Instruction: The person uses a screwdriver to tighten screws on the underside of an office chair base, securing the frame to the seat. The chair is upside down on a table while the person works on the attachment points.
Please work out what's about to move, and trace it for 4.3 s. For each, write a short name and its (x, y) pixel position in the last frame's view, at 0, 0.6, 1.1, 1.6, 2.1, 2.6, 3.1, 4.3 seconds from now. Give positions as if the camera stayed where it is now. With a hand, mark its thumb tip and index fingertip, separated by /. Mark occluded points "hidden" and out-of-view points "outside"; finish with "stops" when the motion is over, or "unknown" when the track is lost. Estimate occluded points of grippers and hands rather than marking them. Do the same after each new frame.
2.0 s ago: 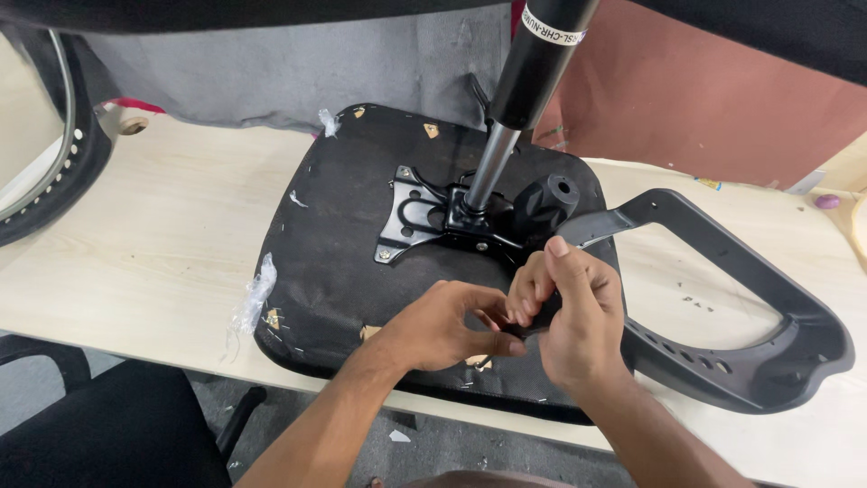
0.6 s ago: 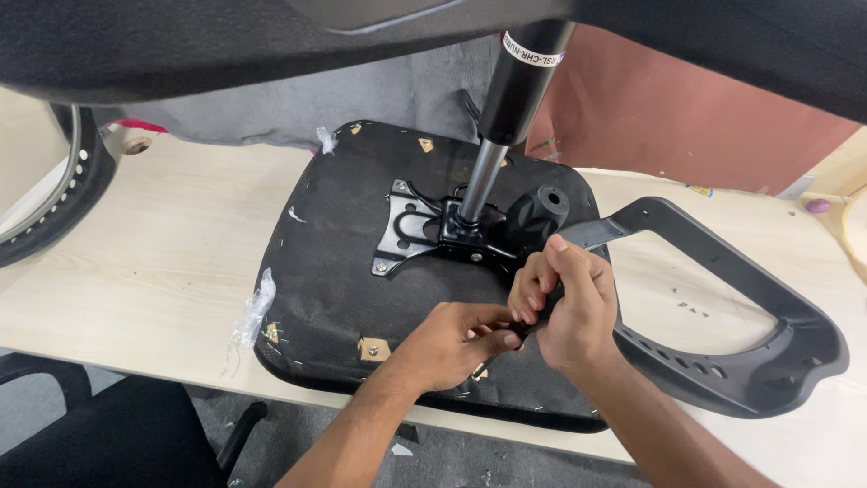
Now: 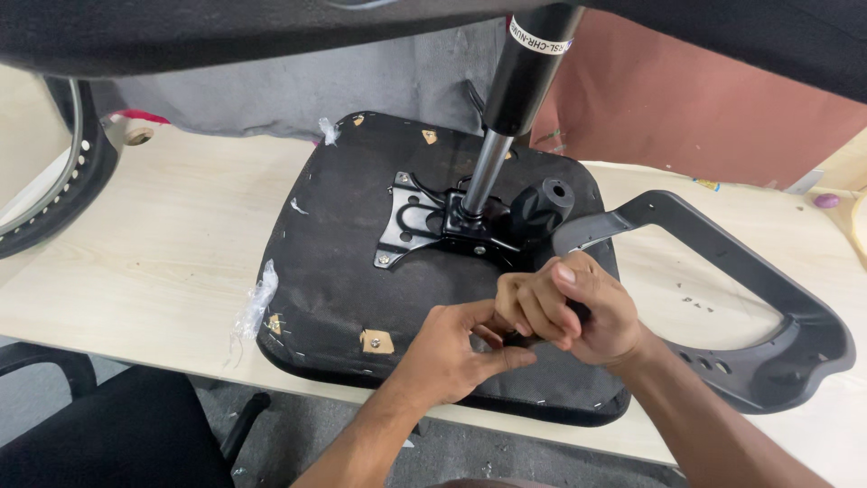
black-handled screwdriver: (531, 332) (526, 333) (535, 323) (519, 341) (537, 323) (539, 327) (521, 305) (531, 323)
left hand: (534, 360)/(527, 335) (542, 361)/(509, 345) (529, 358)/(521, 344) (535, 371)/(510, 350) (533, 357)/(525, 340) (536, 362)/(524, 336) (525, 349)/(504, 328) (523, 360)/(522, 335)
right hand: (563, 266)/(583, 329) (559, 239)/(562, 305) (543, 253)/(537, 315) (547, 264)/(550, 332) (554, 255)/(542, 285) (554, 253)/(557, 310) (541, 246)/(525, 274) (562, 306)/(539, 294)

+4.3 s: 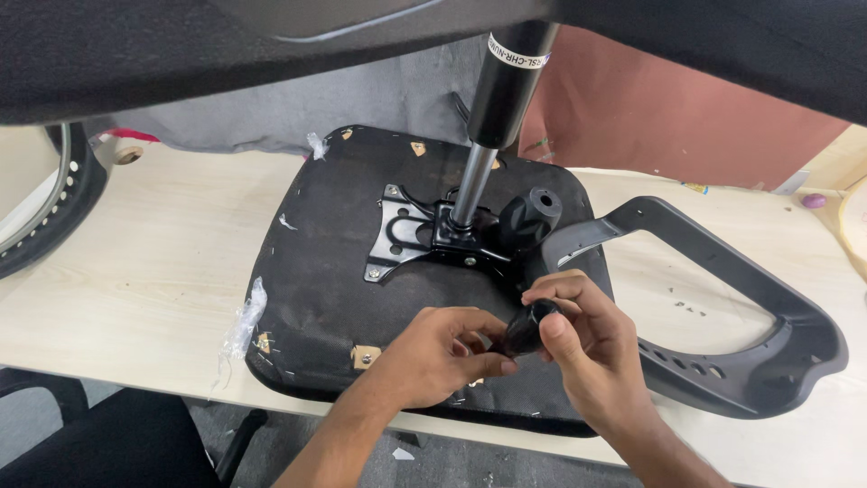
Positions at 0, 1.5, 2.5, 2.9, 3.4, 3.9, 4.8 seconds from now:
right hand: (551, 315)/(529, 303) (558, 311)/(528, 304) (565, 309)/(550, 280) (555, 309)/(540, 289) (543, 311)/(528, 289) (551, 317)/(524, 295) (542, 324)/(527, 306)

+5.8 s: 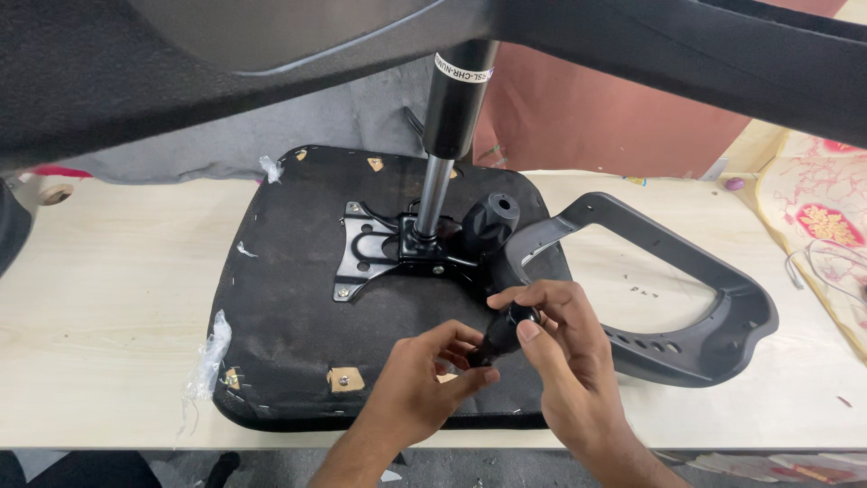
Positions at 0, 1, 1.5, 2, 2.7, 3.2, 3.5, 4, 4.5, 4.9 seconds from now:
black-handled screwdriver: (500, 335) (495, 339) (493, 341) (501, 333) (504, 329) (500, 329) (505, 329) (504, 326) (505, 319) (505, 310)
left hand: (501, 376)/(487, 352) (508, 377)/(488, 360) (507, 376)/(496, 354) (510, 377)/(492, 354) (458, 402)/(454, 371) (460, 409)/(456, 387) (463, 409)/(456, 385) (463, 400)/(456, 389) (489, 373)/(484, 320) (498, 344)/(495, 319)
right hand: (529, 323)/(521, 303) (519, 326)/(517, 300) (514, 326)/(501, 301) (540, 315)/(521, 303) (548, 303)/(510, 283) (536, 301)/(507, 281) (562, 303)/(537, 288) (550, 296)/(523, 279) (546, 294)/(526, 282) (551, 292)/(529, 284)

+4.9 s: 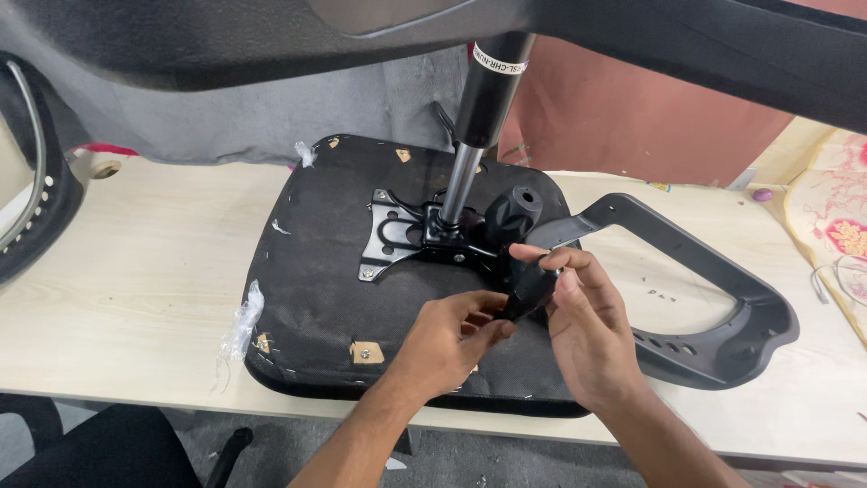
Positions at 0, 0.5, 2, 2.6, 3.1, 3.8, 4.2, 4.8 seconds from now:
black-handled screwdriver: (523, 294) (516, 295) (525, 313) stops
left hand: (514, 327)/(511, 305) (529, 340)/(511, 313) (529, 350)/(514, 318) (537, 358)/(519, 329) (528, 347)/(518, 325) (531, 349)/(514, 328) (525, 347)/(520, 317) (527, 354)/(518, 320)
right hand: (568, 278)/(548, 269) (550, 273)/(531, 249) (562, 291)/(555, 278) (578, 290)/(562, 282) (552, 298)/(535, 289) (576, 286)/(556, 278) (559, 292)/(540, 283) (574, 288)/(547, 283)

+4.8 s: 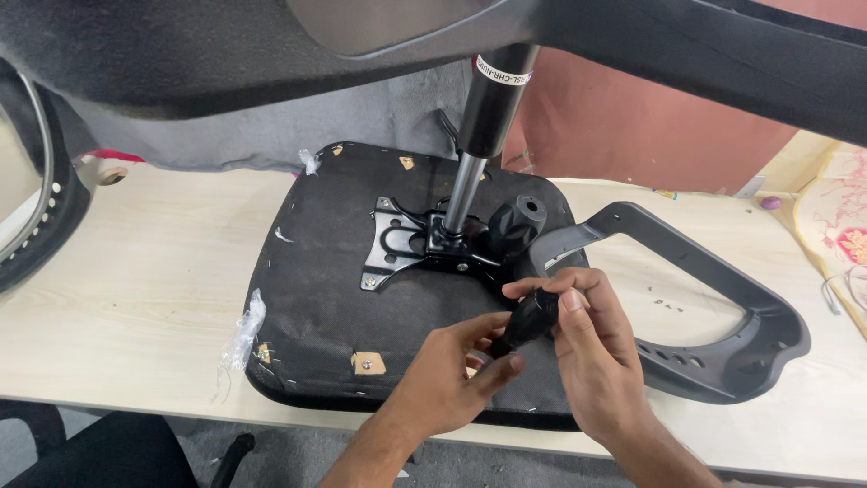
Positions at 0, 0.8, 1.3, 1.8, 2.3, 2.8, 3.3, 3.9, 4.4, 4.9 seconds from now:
left hand: (528, 362)/(519, 327) (519, 350)/(517, 326) (525, 364)/(511, 338) (531, 366)/(511, 343) (524, 354)/(520, 336) (527, 359)/(517, 328) (528, 368)/(510, 345) (526, 362)/(518, 334) (528, 361)/(521, 329) (538, 363)/(510, 344)
right hand: (575, 296)/(548, 291) (568, 295)/(551, 269) (549, 313)/(541, 298) (571, 298)/(546, 286) (584, 293)/(551, 293) (563, 303)/(539, 291) (560, 314)/(542, 295) (576, 305)/(565, 280) (567, 307)/(549, 291) (565, 306)/(553, 289)

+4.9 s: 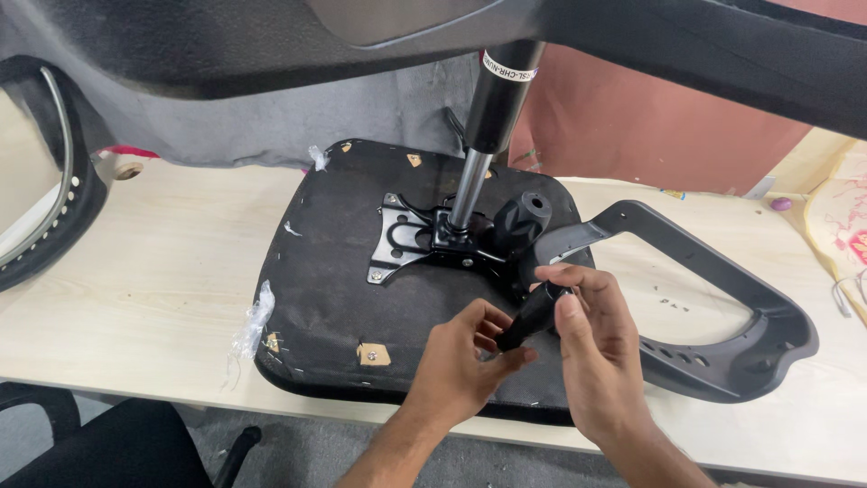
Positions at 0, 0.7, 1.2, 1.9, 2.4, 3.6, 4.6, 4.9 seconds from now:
left hand: (541, 358)/(513, 340) (543, 360)/(513, 338) (531, 355)/(521, 329) (527, 347)/(524, 324) (539, 360)/(513, 336) (531, 353)/(520, 336) (531, 358)/(518, 330) (521, 350)/(522, 316)
right hand: (568, 301)/(556, 284) (563, 304)/(539, 282) (573, 298)/(570, 268) (570, 303)/(549, 278) (554, 313)/(551, 290) (581, 293)/(558, 281) (563, 298)/(549, 273) (582, 294)/(574, 263)

